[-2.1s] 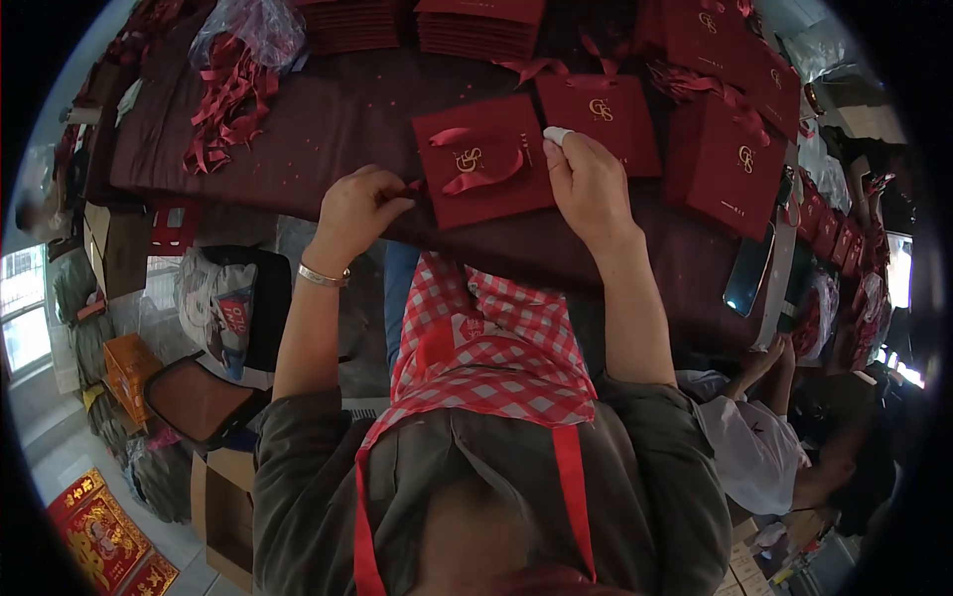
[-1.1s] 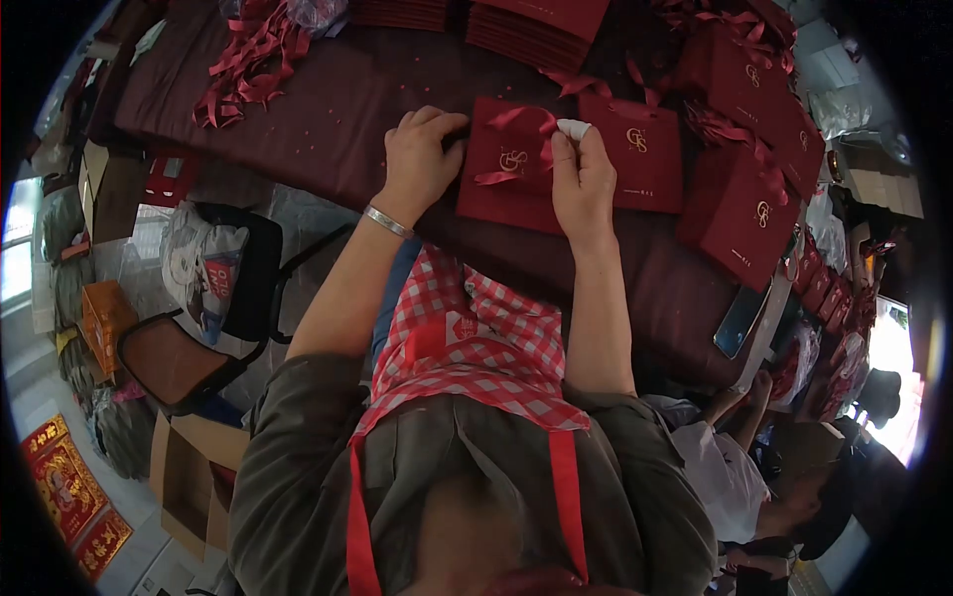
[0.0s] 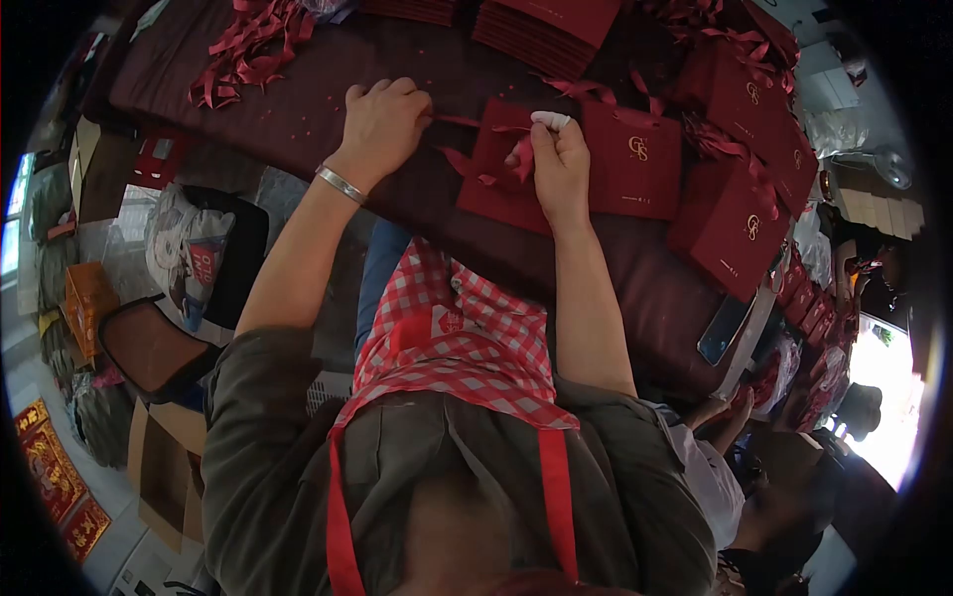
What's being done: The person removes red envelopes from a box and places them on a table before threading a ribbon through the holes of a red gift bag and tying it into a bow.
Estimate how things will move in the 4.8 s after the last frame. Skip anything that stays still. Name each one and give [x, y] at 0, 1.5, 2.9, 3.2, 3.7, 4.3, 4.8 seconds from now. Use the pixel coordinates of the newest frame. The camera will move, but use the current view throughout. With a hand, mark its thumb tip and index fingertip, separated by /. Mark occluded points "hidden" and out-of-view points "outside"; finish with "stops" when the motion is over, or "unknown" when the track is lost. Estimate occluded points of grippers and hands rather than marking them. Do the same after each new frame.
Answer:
red paper gift bag with gold logo: [520, 167] [524, 167] [522, 165] [521, 166] [523, 167] [513, 182] [499, 233]
red satin ribbon: [506, 149] [505, 142] [480, 156] [473, 159] [454, 154] [440, 163] [383, 166]
left hand: [425, 121]/[425, 112] [479, 172]/[488, 162] [436, 145]/[430, 140] [441, 145]/[437, 139] [401, 138]/[402, 133] [388, 146]/[386, 143] [354, 158]/[358, 150]
right hand: [535, 126]/[530, 117] [539, 148]/[553, 147] [514, 202]/[519, 170] [510, 203]/[518, 171] [506, 206]/[510, 173] [489, 258]/[501, 202] [569, 262]/[596, 232]

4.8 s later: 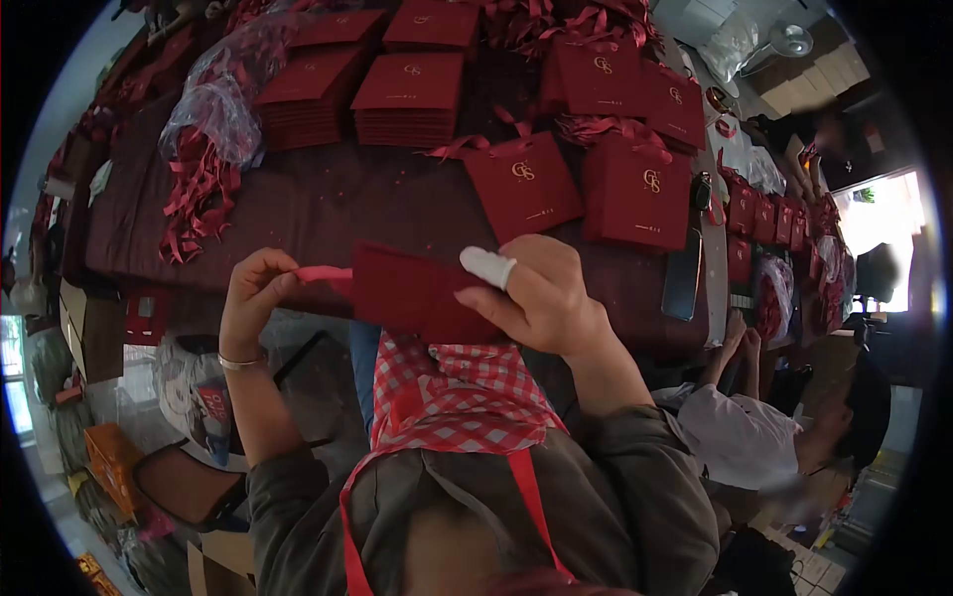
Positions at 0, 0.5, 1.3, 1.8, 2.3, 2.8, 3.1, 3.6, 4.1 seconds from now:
red paper gift bag with gold logo: [429, 294] [429, 239] stops
red satin ribbon: [323, 274] [333, 258] [348, 235] stops
left hand: [297, 275]/[299, 268] [379, 212]/[376, 199] [533, 142]/[527, 120] [566, 107]/[591, 79] [547, 90]/[560, 62] [547, 117]/[555, 87] [424, 160]/[422, 141] [235, 231]/[230, 225] [268, 193]/[266, 191]
right hand: [462, 290]/[468, 259] [489, 225]/[489, 197] [492, 236]/[504, 199] [474, 234]/[489, 195] [467, 232]/[483, 192] [473, 239]/[489, 197] [479, 237]/[496, 197] [487, 230]/[497, 196] [498, 223]/[504, 196]

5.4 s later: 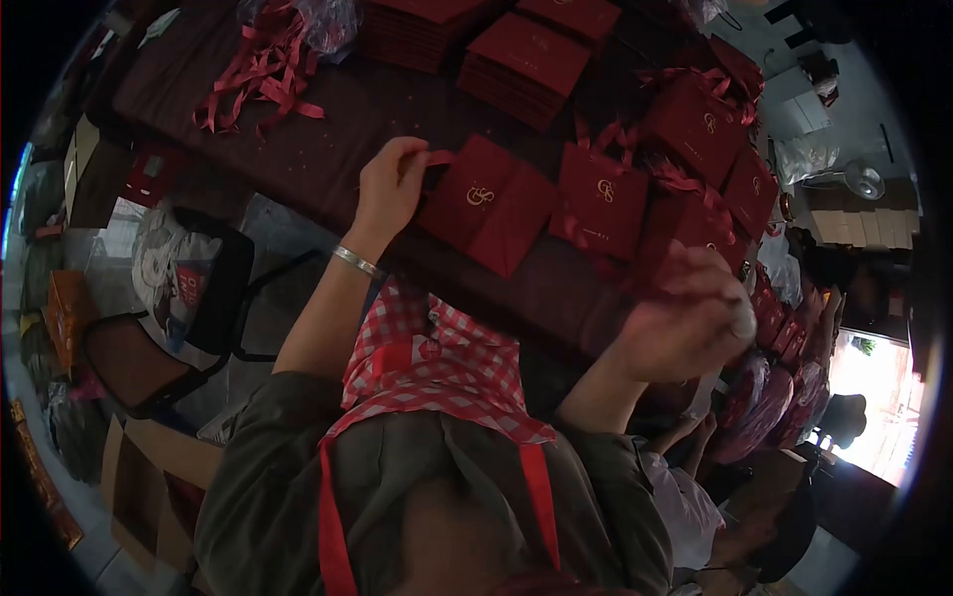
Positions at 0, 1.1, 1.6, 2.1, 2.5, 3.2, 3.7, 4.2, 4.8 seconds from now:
red paper gift bag with gold logo: [488, 204] [483, 216] [480, 224] [487, 223] [491, 228] stops
red satin ribbon: [438, 159] [431, 184] stops
red satin ribbon: [603, 265] [601, 271] [602, 265] [604, 268] [605, 270] [510, 220] [511, 222] [533, 241] [521, 248]
left hand: [427, 155]/[425, 145] [465, 183]/[471, 175] [470, 187]/[476, 173] [462, 177]/[474, 165] [465, 177]/[472, 184] [423, 173]/[420, 166] [451, 208]/[442, 195] [522, 327]/[533, 317] [514, 342]/[521, 341]
right hand: [712, 295]/[727, 275] [501, 198]/[504, 193] [485, 182]/[492, 183] [488, 188]/[493, 185] [480, 201]/[493, 177] [571, 237]/[583, 214] [581, 282]/[584, 276] [536, 326]/[543, 323] [524, 331]/[533, 328]

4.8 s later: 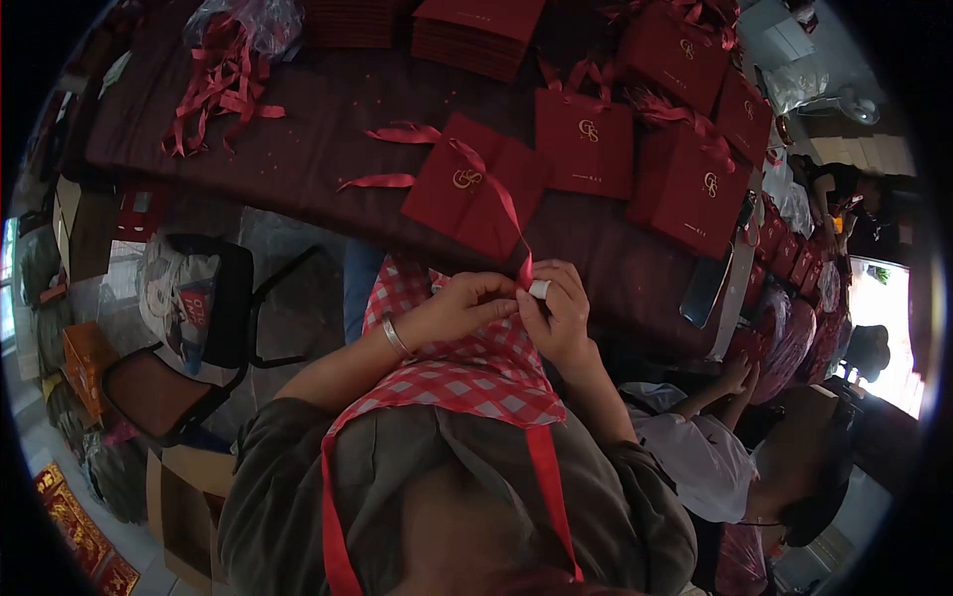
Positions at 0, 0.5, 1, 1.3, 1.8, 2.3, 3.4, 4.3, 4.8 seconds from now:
red satin ribbon: [506, 204] [495, 222] [486, 216] [482, 195] [486, 159] [487, 162] [485, 161] [478, 152] [484, 152]
left hand: [514, 303]/[522, 301] [508, 330]/[520, 337] [477, 315]/[489, 316] [461, 280]/[467, 274] [425, 197]/[421, 174] [422, 214]/[426, 201] [421, 221]/[430, 200] [416, 224]/[430, 204] [415, 215]/[416, 203]
right hand: [522, 290]/[531, 286] [515, 323]/[517, 309] [488, 326]/[489, 313] [504, 284]/[510, 276] [460, 209]/[465, 202] [464, 204]/[469, 197] [448, 208]/[452, 207] [443, 214]/[447, 209] [450, 217]/[451, 192]

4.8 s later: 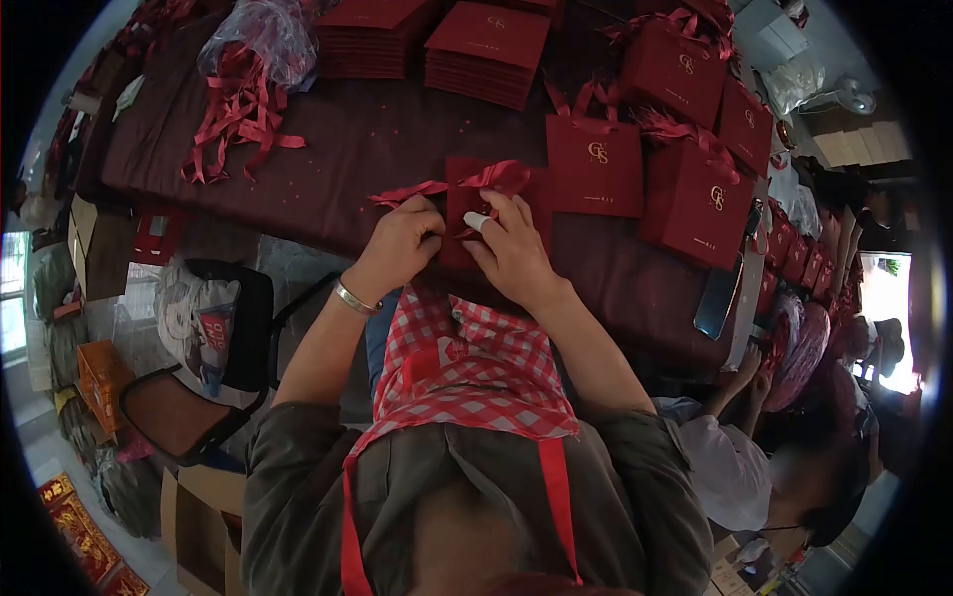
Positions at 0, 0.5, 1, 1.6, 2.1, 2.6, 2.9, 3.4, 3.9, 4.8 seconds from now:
red satin ribbon: [499, 179] [480, 189] [484, 191] [480, 194] [480, 194] [469, 203] [477, 207] [476, 206] [475, 205] [481, 195]
left hand: [436, 242]/[436, 231] [396, 215]/[394, 204] [407, 192]/[409, 189] [426, 242]/[428, 225] [427, 235]/[422, 229] [409, 230]/[404, 225] [404, 228]/[400, 225] [414, 237]/[413, 223] [427, 246]/[428, 236] [444, 256]/[442, 243]
right hand: [469, 243]/[470, 219] [469, 238]/[473, 221] [466, 230]/[479, 230] [468, 243]/[469, 231] [466, 235]/[472, 229] [463, 247]/[470, 211] [491, 223]/[499, 189] [482, 204]/[495, 174] [485, 204]/[491, 171] [490, 242]/[482, 222]

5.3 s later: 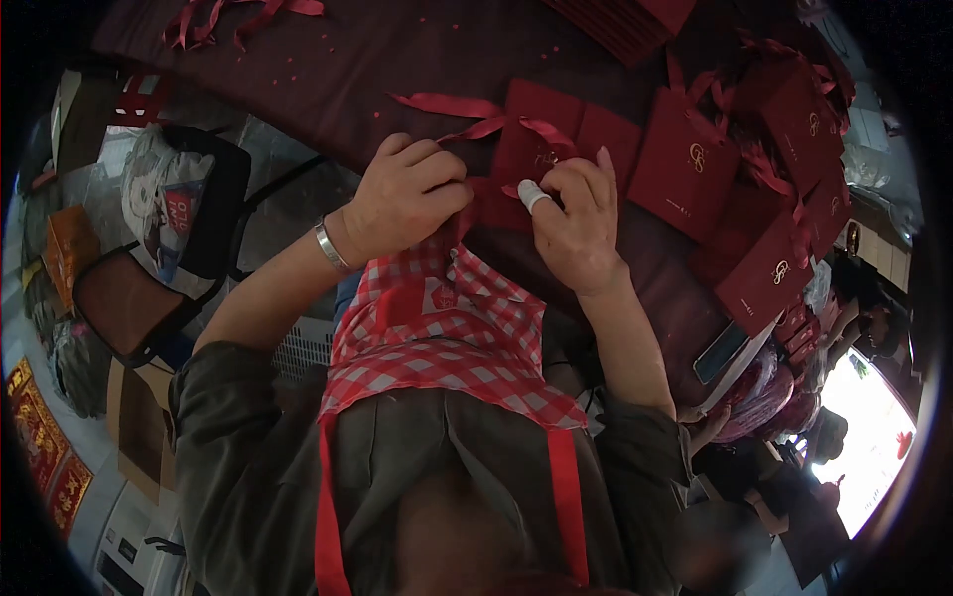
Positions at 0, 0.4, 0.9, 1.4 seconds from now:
left hand: [452, 199]/[463, 195] [474, 191]/[472, 178] [468, 187]/[469, 181] [452, 171]/[458, 163]

